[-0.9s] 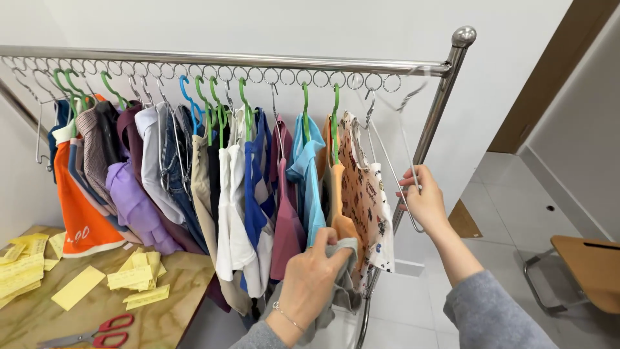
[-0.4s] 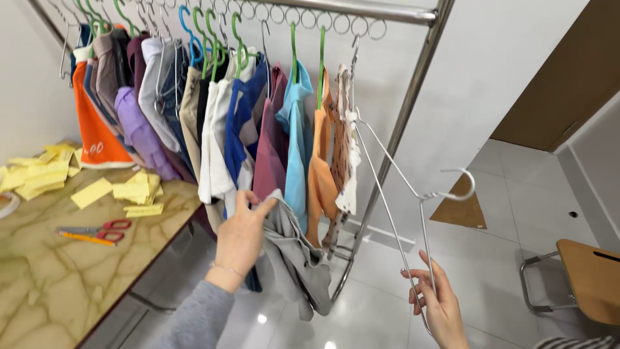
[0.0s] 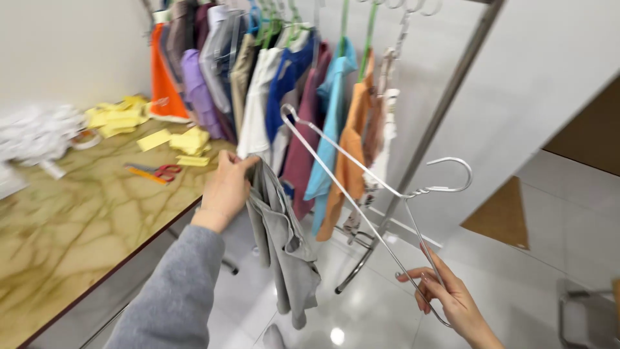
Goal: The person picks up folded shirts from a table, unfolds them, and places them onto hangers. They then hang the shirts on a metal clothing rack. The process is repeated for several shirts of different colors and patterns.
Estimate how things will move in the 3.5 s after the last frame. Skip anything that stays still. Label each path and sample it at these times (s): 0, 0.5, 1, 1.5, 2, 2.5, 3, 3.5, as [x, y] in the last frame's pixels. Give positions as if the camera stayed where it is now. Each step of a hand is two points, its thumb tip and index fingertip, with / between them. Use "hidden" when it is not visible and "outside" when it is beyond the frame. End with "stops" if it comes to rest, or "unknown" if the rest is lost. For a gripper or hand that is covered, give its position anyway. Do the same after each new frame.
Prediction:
grey T-shirt: [283, 242] [184, 219] [223, 258] [238, 274] [286, 261] [405, 274] [434, 274] [403, 169]
silver wire hanger: [383, 208] [292, 230] [273, 219] [253, 214] [332, 216] [487, 242] [448, 216] [423, 72]
left hand: [239, 182]/[258, 160] [234, 210]/[243, 196] [215, 199]/[195, 201] [175, 221]/[149, 217] [236, 225]/[212, 227] [292, 229]/[286, 230] [408, 197]/[402, 188] [407, 106]/[409, 117]
right hand: [427, 279]/[423, 242] [342, 279]/[326, 246] [353, 238]/[315, 249] [355, 249]/[359, 242] [377, 222]/[371, 219] [542, 260]/[534, 258] [472, 261]/[462, 263] [415, 103]/[414, 101]

